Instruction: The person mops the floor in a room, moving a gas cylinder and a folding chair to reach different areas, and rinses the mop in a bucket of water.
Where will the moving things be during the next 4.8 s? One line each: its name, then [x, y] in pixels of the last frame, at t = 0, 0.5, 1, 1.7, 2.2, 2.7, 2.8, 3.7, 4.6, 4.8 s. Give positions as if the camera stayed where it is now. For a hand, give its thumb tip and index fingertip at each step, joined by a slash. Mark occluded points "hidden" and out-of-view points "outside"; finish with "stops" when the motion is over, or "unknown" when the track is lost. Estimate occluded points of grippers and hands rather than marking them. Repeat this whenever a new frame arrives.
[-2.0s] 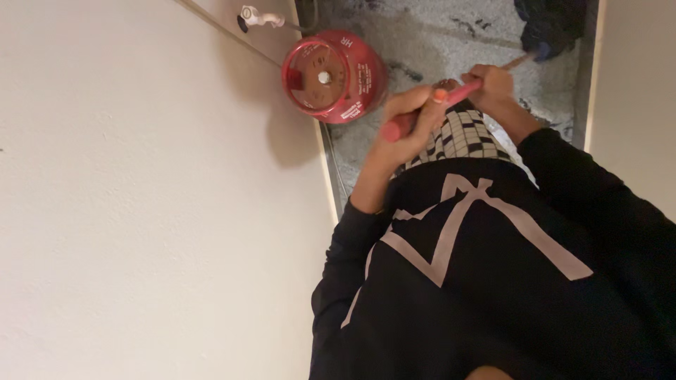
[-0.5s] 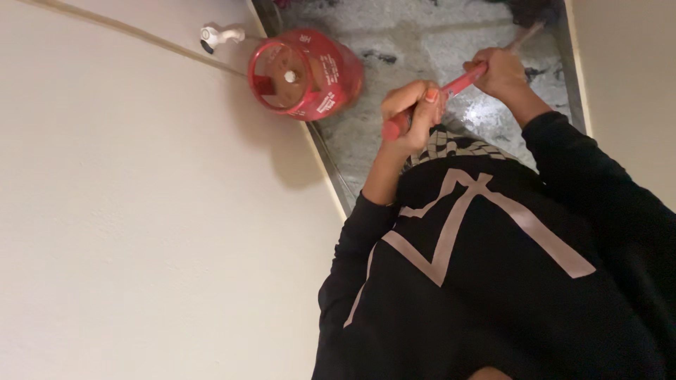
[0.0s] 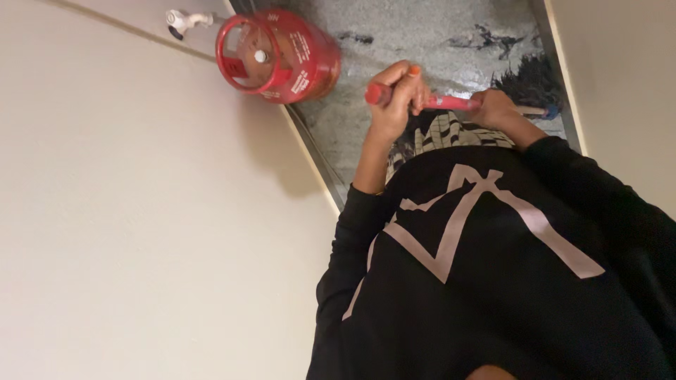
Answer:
red-handled mop with dark strings: [465, 104] [411, 121] [356, 175] [321, 220] [280, 271] [295, 255] [299, 253] [321, 317] [363, 369] [364, 361]
left hand: [415, 69]/[414, 93] [390, 182]/[391, 191] [347, 241]/[356, 252] [331, 274]/[334, 290] outside [287, 346]/[296, 347] [287, 348]/[295, 345] outside outside outside
right hand: [467, 110]/[471, 109] [405, 108]/[413, 106] [356, 160]/[361, 155] [316, 196]/[317, 190] [283, 222]/[281, 222] [302, 215]/[299, 213] [310, 213]/[308, 211] [325, 276]/[321, 274] [368, 336]/[365, 332] [366, 329]/[363, 324]

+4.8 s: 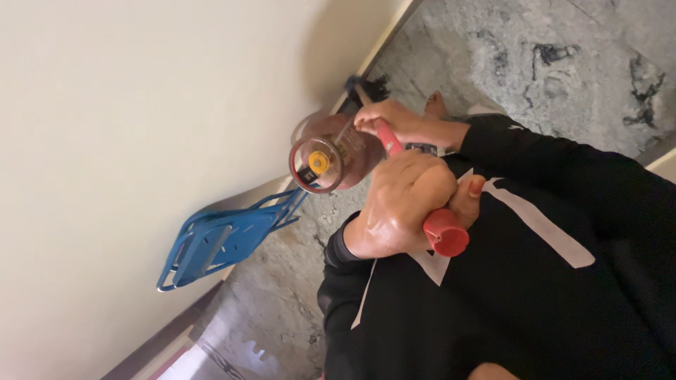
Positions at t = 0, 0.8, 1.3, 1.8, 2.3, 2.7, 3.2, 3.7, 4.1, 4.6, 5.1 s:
red-handled mop with dark strings: [383, 130] [488, 83] [499, 93] [607, 104] [534, 201] [484, 212] [430, 157] [369, 192] [406, 208] [456, 281] [438, 307]
left hand: [477, 174]/[439, 201] [514, 141]/[493, 149] [512, 128]/[489, 136] [609, 161]/[586, 157] [523, 214]/[499, 212] [456, 226]/[449, 228] [395, 226]/[395, 229] [376, 261]/[355, 268] [394, 288]/[385, 292] [435, 349]/[426, 350] [426, 353]/[419, 353]
right hand: [358, 129]/[356, 124] [467, 64]/[474, 62] [472, 80]/[483, 88] [585, 78]/[591, 80] [525, 180]/[525, 184] [485, 191]/[486, 188] [433, 125]/[432, 124] [362, 170]/[361, 165] [397, 174]/[399, 170] [459, 234]/[459, 234] [439, 270]/[441, 270]

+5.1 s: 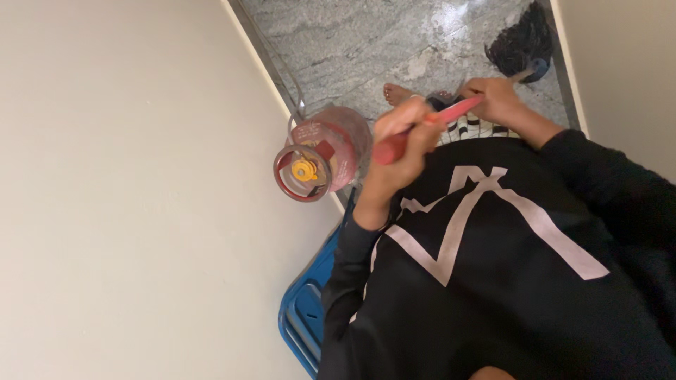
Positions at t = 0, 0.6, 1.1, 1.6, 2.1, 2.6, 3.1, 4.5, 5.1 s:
red-handled mop with dark strings: [468, 104] [342, 137] [321, 70] [394, 37] [446, 106] [392, 145] [364, 197] [393, 256] [414, 257]
left hand: [433, 121]/[433, 133] [307, 188]/[311, 201] [314, 113]/[313, 121] [328, 95]/[343, 106] [371, 103]/[381, 121] [362, 228]/[363, 237] [386, 282]/[369, 290] [375, 367]/[370, 372] [400, 363]/[395, 363]
right hand: [466, 98]/[468, 95] [350, 137]/[347, 132] [324, 64]/[318, 62] [412, 26]/[414, 22] [458, 109]/[457, 103] [393, 129]/[392, 126] [364, 176]/[358, 176] [396, 221]/[389, 215] [409, 218]/[405, 213]

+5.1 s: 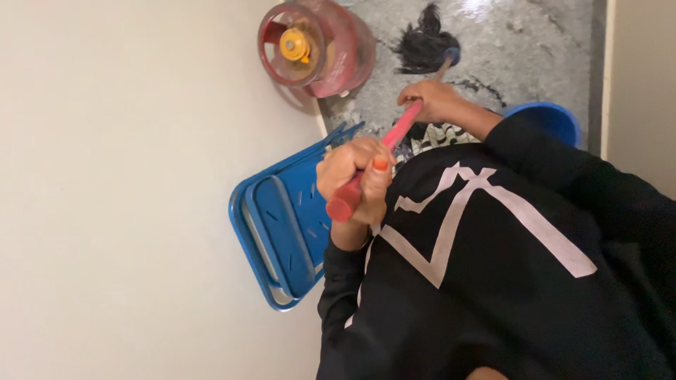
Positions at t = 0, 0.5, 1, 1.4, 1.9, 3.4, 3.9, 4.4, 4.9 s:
red-handled mop with dark strings: [412, 112] [509, 112] [441, 172] [353, 217] [322, 218] [431, 136] [500, 147] [411, 201] [370, 225]
left hand: [382, 154]/[373, 168] [463, 128]/[462, 145] [399, 230]/[395, 243] [386, 314]/[366, 320] [359, 312]/[341, 325] [419, 223]/[415, 224] [469, 202]/[466, 212] [376, 285]/[376, 296] [376, 317]/[363, 318]
right hand: [407, 108]/[403, 104] [498, 110]/[499, 99] [442, 150]/[436, 146] [358, 187]/[342, 187] [319, 180]/[312, 178] [427, 99]/[429, 92] [503, 124]/[503, 115] [414, 168]/[411, 162] [367, 188]/[365, 183]

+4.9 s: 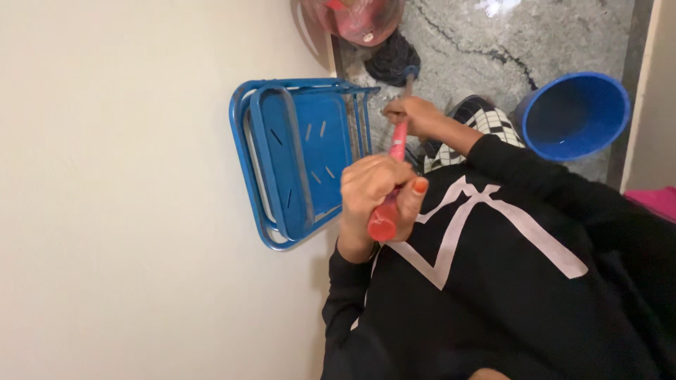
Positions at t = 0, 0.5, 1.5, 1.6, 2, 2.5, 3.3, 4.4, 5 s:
red-handled mop with dark strings: [400, 131] [493, 101] [589, 115] [596, 86] [566, 13] [495, 142] [502, 186] [570, 287] [554, 296]
left hand: [429, 175]/[408, 180] [491, 160]/[487, 162] [567, 180]/[556, 181] [580, 165]/[565, 166] [542, 83]/[539, 89] [515, 220]/[508, 216] [536, 290]/[533, 293] outside [556, 364]/[539, 358]
right hand: [389, 120]/[387, 116] [485, 74]/[483, 69] [569, 87]/[570, 83] [572, 51]/[576, 53] outside [469, 117]/[471, 115] [471, 143]/[472, 136] [567, 215]/[568, 212] [542, 247]/[544, 247]

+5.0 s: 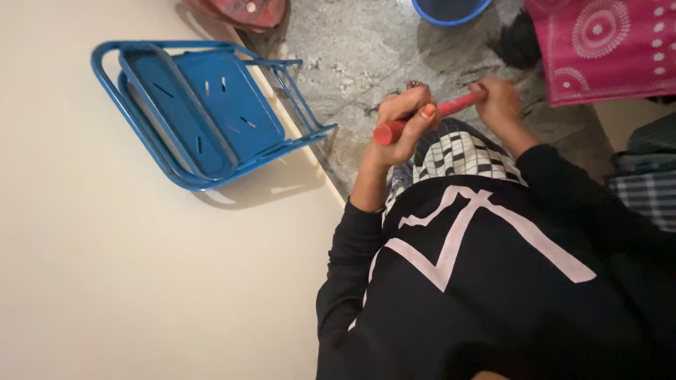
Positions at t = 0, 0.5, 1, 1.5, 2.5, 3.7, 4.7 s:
red-handled mop with dark strings: [471, 99] [402, 143] [314, 137] [294, 135] [315, 135] [354, 225] [273, 274]
left hand: [431, 107]/[425, 122] [369, 188]/[363, 201] [293, 164]/[292, 180] [252, 131]/[253, 154] [365, 72]/[356, 89] [340, 257]/[343, 276] outside
right hand: [471, 86]/[476, 88] [407, 123]/[412, 123] [323, 128]/[325, 127] [308, 130]/[308, 133] [318, 142]/[301, 143] [373, 199]/[370, 202] [283, 223]/[280, 228]

